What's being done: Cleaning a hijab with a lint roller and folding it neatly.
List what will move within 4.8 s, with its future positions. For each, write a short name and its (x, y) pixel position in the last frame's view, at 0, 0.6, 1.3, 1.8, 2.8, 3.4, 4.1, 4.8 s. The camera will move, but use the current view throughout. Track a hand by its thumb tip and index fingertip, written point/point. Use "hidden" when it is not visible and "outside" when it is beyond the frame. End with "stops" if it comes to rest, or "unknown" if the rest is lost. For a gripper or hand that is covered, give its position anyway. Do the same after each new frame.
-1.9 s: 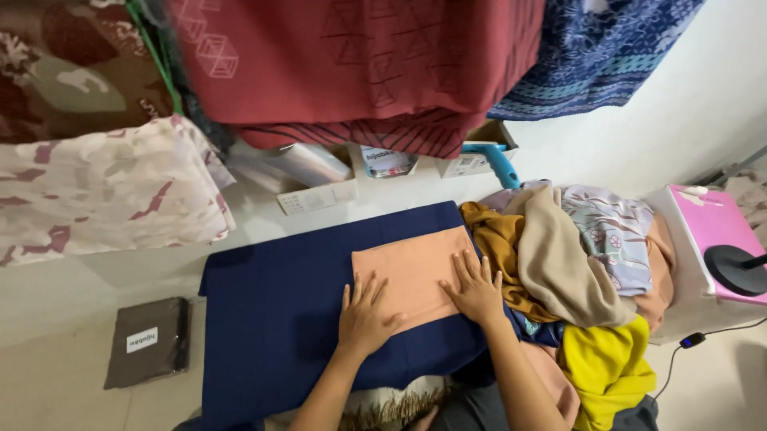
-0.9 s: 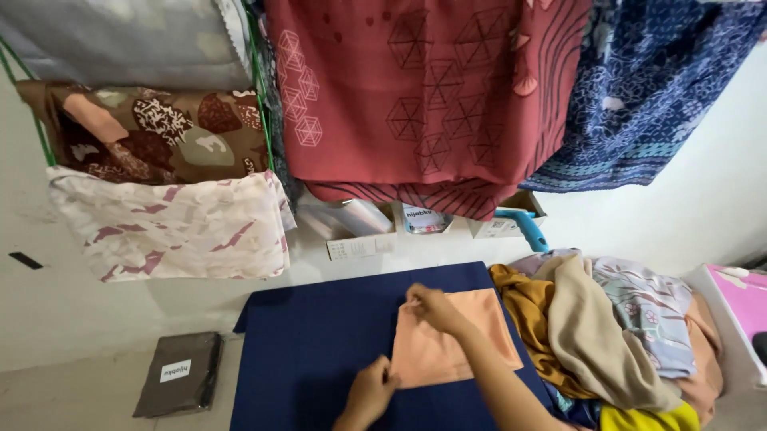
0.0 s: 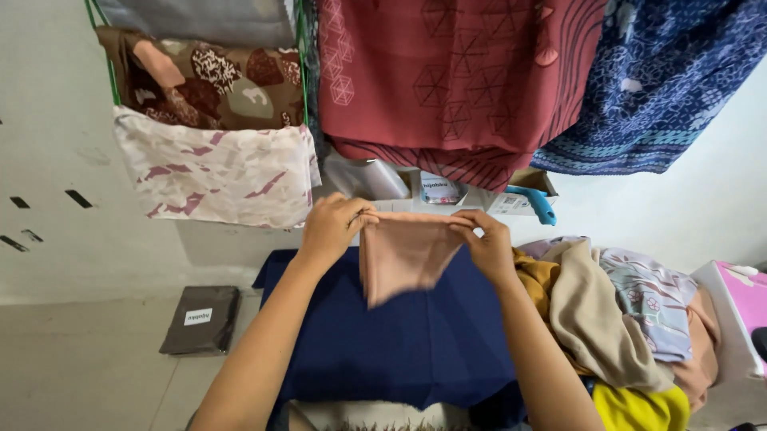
peach hijab: (407, 254) (397, 326) (399, 333) (396, 303) (390, 297) (395, 330) (405, 336) (396, 310)
left hand: (374, 215)/(372, 214) (366, 390)/(367, 382) (358, 378)/(391, 351) (360, 308)/(364, 311) (355, 285)/(352, 283) (352, 376)/(359, 358) (365, 287)/(359, 282) (397, 312)/(401, 293)
right hand: (450, 227)/(449, 220) (441, 386)/(432, 373) (441, 390)/(416, 358) (423, 290)/(430, 300) (420, 270)/(424, 278) (460, 364)/(442, 347) (416, 280)/(428, 278) (404, 303)/(406, 283)

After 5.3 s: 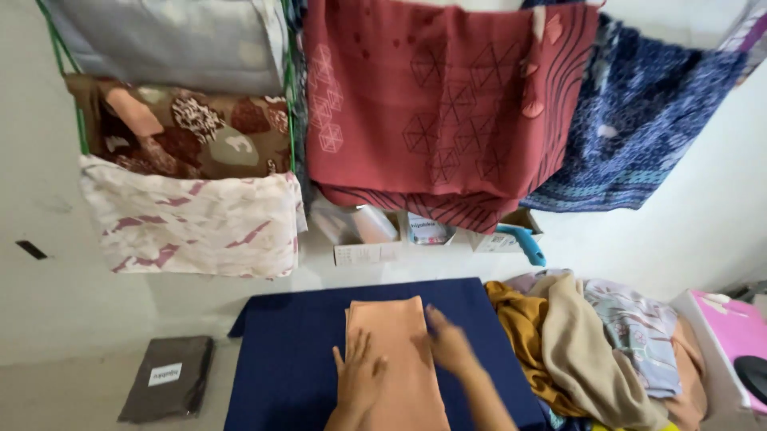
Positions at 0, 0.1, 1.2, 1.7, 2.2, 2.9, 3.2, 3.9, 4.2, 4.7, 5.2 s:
blue lint roller: (523, 241) (523, 241) (389, 372) (363, 304) (371, 321) (416, 404) (393, 336) (432, 405) (435, 388) (421, 299) (528, 238)
left hand: (385, 360)/(371, 336) (354, 369)/(342, 339) (369, 407)/(345, 363) (363, 405)/(352, 373) (367, 407)/(353, 373) (367, 410)/(352, 375) (363, 412)/(354, 377) (365, 413)/(353, 379) (364, 420)/(352, 382) stops
right hand: (425, 337)/(429, 310) (471, 292)/(477, 281) (400, 410)/(401, 378) (371, 327)/(372, 306) (377, 350)/(378, 324) outside/(430, 413) (402, 362)/(401, 339) outside/(447, 424) outside/(447, 401) (427, 315)/(429, 300) (545, 278)/(548, 255)

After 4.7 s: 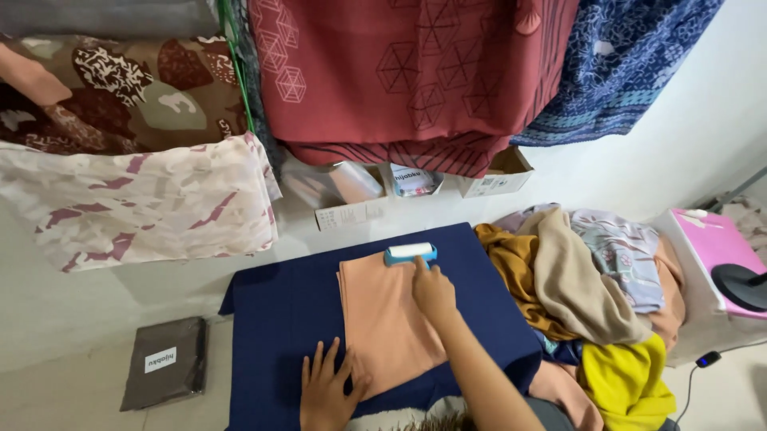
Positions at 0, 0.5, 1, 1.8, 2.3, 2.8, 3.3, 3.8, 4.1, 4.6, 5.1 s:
blue lint roller: (411, 255) (518, 179) (518, 174) (515, 187) (515, 187) (515, 187) (515, 187) (515, 187) (515, 187) (515, 187) (498, 170)
left hand: (369, 379)/(351, 351) (371, 377)/(352, 349) (369, 377)/(351, 344) (376, 398)/(377, 359) (366, 381)/(371, 367) (348, 322)/(341, 340) (352, 291)/(340, 300) (388, 311)/(386, 296) (382, 316)/(363, 292) (349, 326)/(328, 295) (317, 333)/(305, 323)
right hand: (419, 272)/(419, 256) (541, 221)/(543, 196) (524, 186)/(546, 166) (425, 380)/(406, 356) (437, 363)/(422, 352) (425, 315)/(427, 329) (411, 290)/(415, 295) (389, 309)/(384, 283) (383, 309)/(395, 282) (429, 282)/(443, 255) (506, 178)/(504, 158)

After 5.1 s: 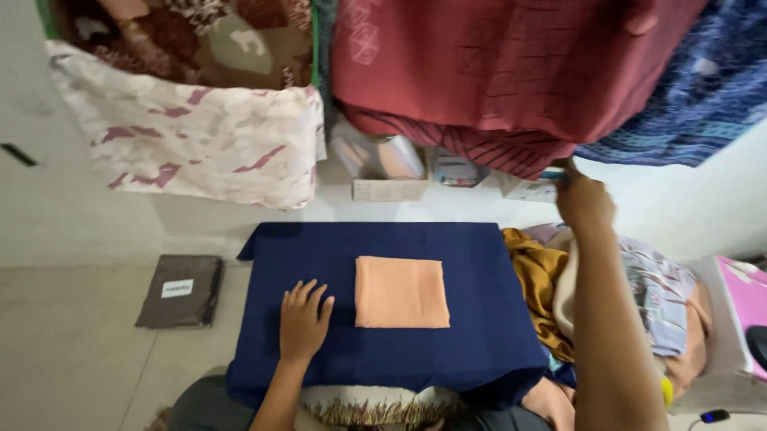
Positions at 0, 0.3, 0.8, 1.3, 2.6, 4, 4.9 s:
peach hijab: (401, 292) (401, 292) (401, 292) (401, 292) (401, 292) (401, 292) (401, 311)
blue lint roller: (554, 175) (590, 213) (380, 300) (438, 300) (443, 263) (598, 172) (585, 202)
left hand: (332, 300)/(323, 287) (333, 300)/(325, 286) (361, 282)/(363, 268) (361, 294)/(362, 269) (364, 292)/(363, 271) (362, 291)/(359, 270) (373, 297)/(369, 274)
right hand: (562, 185)/(563, 163) (597, 258)/(614, 244) (405, 303)/(396, 291) (465, 302)/(454, 293) (475, 270)/(461, 263) (616, 207)/(623, 186) (426, 304)/(434, 281)

